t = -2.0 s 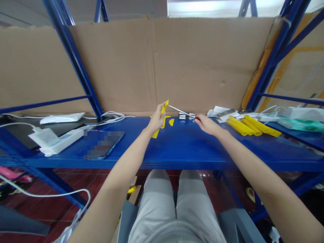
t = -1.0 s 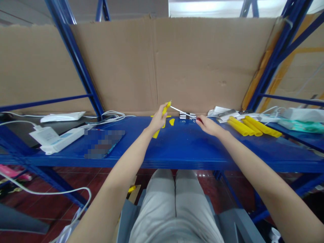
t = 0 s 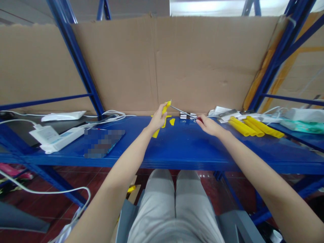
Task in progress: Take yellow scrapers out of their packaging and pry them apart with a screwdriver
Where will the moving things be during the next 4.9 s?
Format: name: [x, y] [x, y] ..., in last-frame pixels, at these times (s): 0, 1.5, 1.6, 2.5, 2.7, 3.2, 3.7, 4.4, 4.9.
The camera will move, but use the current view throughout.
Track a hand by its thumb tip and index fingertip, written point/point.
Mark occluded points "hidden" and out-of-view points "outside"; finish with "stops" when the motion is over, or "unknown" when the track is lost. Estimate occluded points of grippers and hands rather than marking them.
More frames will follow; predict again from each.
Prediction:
yellow scraper handle: [162, 119] [163, 120] [163, 120] [164, 122] [163, 125] [162, 131] [161, 133] stops
red-handled screwdriver: [196, 118] [196, 120] [196, 120] [197, 121] [197, 123] [196, 126] stops
left hand: [167, 112]/[168, 103] [167, 114]/[169, 105] [167, 113]/[169, 105] [171, 114]/[170, 106] [170, 116]/[169, 110] [168, 121]/[167, 116] [167, 123]/[167, 117] stops
right hand: [196, 120]/[196, 120] [195, 123]/[196, 121] [195, 122]/[196, 122] [197, 124]/[198, 124] [197, 126]/[199, 126] [196, 127]/[198, 130] [196, 127]/[198, 130] [199, 128]/[201, 126] [198, 127]/[199, 126]

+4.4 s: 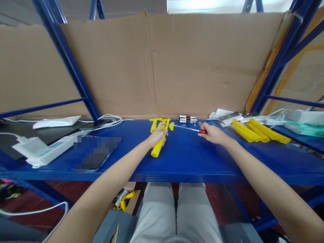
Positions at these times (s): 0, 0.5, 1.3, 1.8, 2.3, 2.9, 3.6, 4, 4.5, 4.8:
red-handled screwdriver: [197, 131] [197, 131] [197, 130] [196, 131] [196, 129] [193, 121] [193, 124] stops
right hand: [200, 133]/[202, 131] [199, 133]/[200, 132] [199, 132]/[200, 132] [198, 134]/[200, 134] [198, 130]/[198, 131] [195, 122]/[195, 123] [195, 126]/[195, 125] stops

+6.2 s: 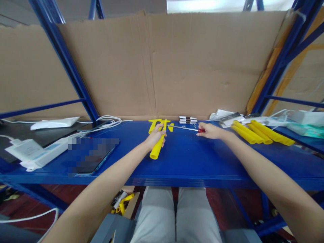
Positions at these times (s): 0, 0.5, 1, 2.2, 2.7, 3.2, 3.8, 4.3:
red-handled screwdriver: [196, 130] [196, 137] [195, 139] stops
left hand: [165, 131]/[165, 124] [166, 131]/[166, 124] [167, 131]/[167, 125] [171, 132]/[172, 125] [172, 133]/[173, 125] [173, 132]/[173, 125] [168, 130]/[168, 123] [169, 130]/[169, 124]
right hand: [197, 134]/[201, 131] [198, 141]/[201, 138] [196, 143]/[195, 138] [174, 124]/[174, 127] [174, 126]/[175, 128] [175, 127]/[177, 128] [197, 124]/[197, 127] [196, 126]/[195, 127]

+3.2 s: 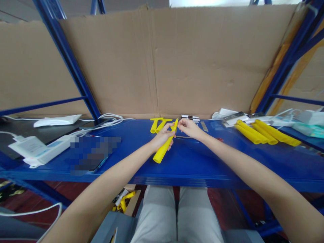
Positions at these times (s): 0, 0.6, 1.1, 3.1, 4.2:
yellow scraper handle: [166, 144] [162, 141] [163, 141] [181, 129] [159, 128]
left hand: [175, 131]/[175, 124] [170, 128]/[170, 122] [171, 129]/[171, 122] [186, 122]/[190, 121] [166, 119]/[169, 111]
right hand: [177, 126]/[179, 126] [200, 123]/[199, 126] [199, 125]/[197, 126] [187, 119]/[188, 124] [187, 127]/[181, 125]

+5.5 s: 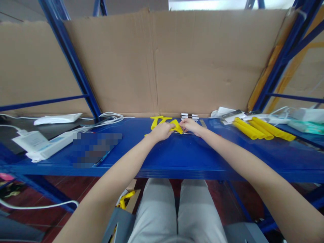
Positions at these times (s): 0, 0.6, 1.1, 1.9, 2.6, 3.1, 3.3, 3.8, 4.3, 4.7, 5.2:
yellow scraper handle: [167, 130] [167, 129] [167, 129] [157, 120] [159, 119] [161, 119] [161, 119] [162, 120] [164, 123] [167, 126] [168, 126]
small yellow clamp plate: [178, 126] [177, 125] [178, 122] [181, 115] [175, 124] [174, 124] [174, 126] hidden hidden hidden hidden
metal scraper blade: hidden hidden hidden [165, 112] [166, 113] [167, 114] [168, 114] [168, 115] [171, 120] [175, 123] [199, 119]
left hand: [172, 131]/[175, 128] [172, 130]/[177, 126] [173, 131]/[179, 127] [160, 121]/[162, 114] [161, 121]/[163, 114] [162, 121]/[165, 116] [162, 122]/[165, 116] [162, 122]/[166, 116] [165, 125]/[169, 121] [168, 128]/[174, 124] [169, 129]/[174, 124]
right hand: [180, 126]/[179, 126] [177, 126]/[179, 125] [179, 125]/[179, 125] [184, 114]/[183, 118] [175, 121]/[174, 122] [174, 122]/[173, 124] [172, 122]/[173, 125] [170, 126]/[169, 122] [174, 117]/[174, 121] [174, 123]/[176, 124] [199, 118]/[199, 121]

